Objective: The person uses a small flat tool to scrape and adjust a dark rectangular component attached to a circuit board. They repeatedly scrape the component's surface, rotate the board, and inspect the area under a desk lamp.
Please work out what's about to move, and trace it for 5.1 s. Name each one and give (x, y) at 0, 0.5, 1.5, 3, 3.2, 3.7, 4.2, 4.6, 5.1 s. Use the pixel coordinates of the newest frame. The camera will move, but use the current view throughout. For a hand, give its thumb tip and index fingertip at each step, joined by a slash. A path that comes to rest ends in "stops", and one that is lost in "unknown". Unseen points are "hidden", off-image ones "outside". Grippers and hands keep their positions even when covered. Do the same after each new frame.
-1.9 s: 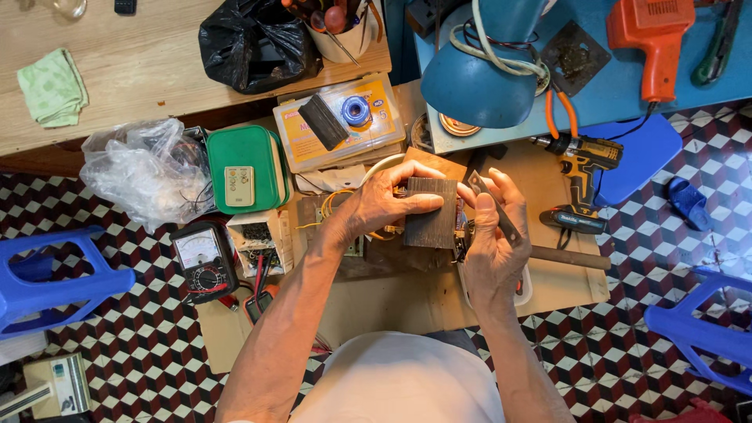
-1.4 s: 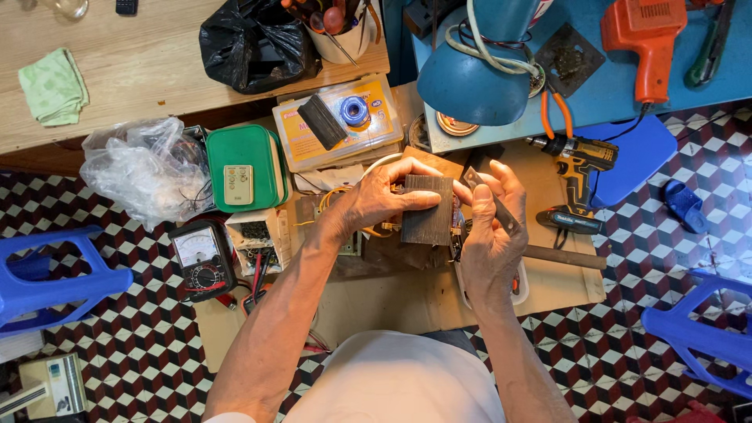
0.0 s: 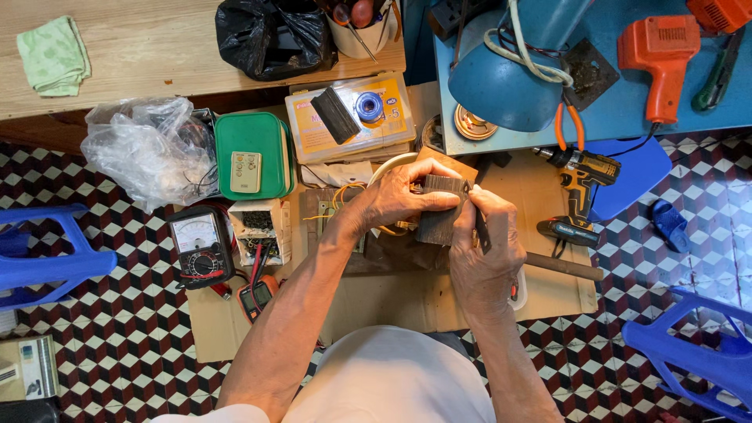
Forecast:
stack of dark metal lamination strips: (335, 115) (335, 115) (335, 115) (335, 115) (335, 115) (328, 104) (319, 109) (318, 103) (345, 199)
thin flat metal strip: (481, 223) (474, 215) (478, 186) hidden hidden hidden hidden hidden hidden
left hand: (452, 202)/(457, 180) (454, 206)/(457, 184) (455, 209)/(468, 183) (459, 210)/(466, 179) (395, 127)/(396, 136) (355, 108)/(314, 105) (344, 112)/(317, 107) (331, 111)/(315, 107) (340, 218)/(336, 179)
right hand: (470, 204)/(477, 197) (467, 203)/(471, 196) (495, 173)/(493, 157) (467, 180)/(474, 162) (490, 173)/(486, 156) (516, 232)/(516, 217) (499, 224)/(505, 209) (510, 232)/(514, 215) (473, 277)/(459, 260)

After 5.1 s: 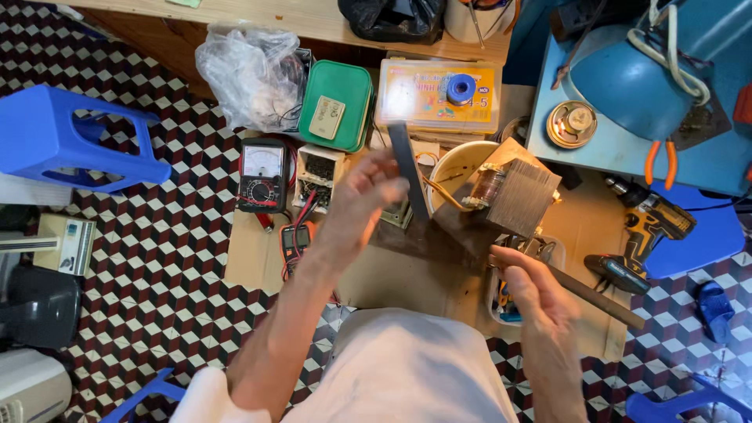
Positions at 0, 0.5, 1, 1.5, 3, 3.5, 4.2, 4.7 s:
stack of dark metal lamination strips: (408, 170) (511, 292) (640, 270) (592, 280) (558, 298) (608, 180) (511, 155) (511, 156)
left hand: (398, 189)/(401, 151) (510, 310)/(509, 265) (622, 262)/(619, 236) (570, 274)/(568, 248) (526, 276)/(513, 252) (487, 270)/(457, 245) (477, 243)/(442, 189) (458, 248)/(434, 201)
right hand: (516, 276)/(502, 259) (504, 318)/(520, 294) (589, 269)/(613, 256) (554, 276)/(570, 252) (540, 306)/(558, 278) (581, 197)/(585, 187) (515, 174)/(520, 156) (532, 167)/(532, 152)

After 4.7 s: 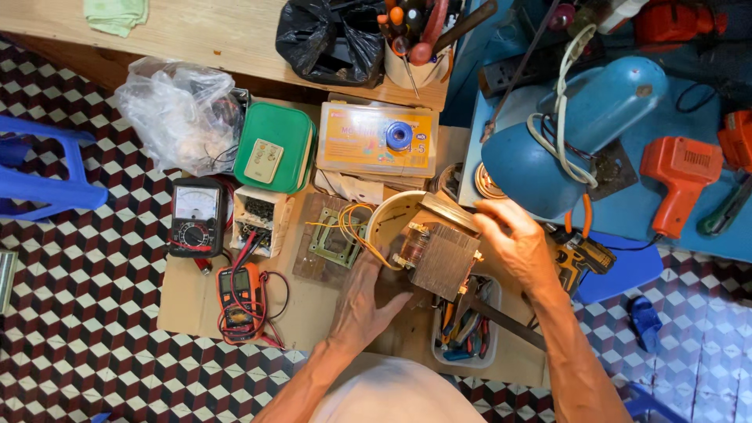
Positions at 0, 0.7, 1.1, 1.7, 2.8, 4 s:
laminated transformer with copper coil: (444, 261) (444, 261) (444, 261) (444, 261) (444, 261) (448, 244)
thin bundle of metal strips: hidden hidden hidden hidden (505, 212) (548, 202)
left hand: (406, 293)/(382, 247) (434, 184)/(430, 171) (426, 201)/(424, 199) (424, 204)/(430, 196) (428, 197)/(427, 190) (437, 215)/(440, 186)
right hand: (477, 218)/(478, 203) (481, 217)/(475, 212) (479, 221)/(475, 216) (478, 226)/(477, 220) (515, 229)/(512, 222) (608, 291)/(603, 277)

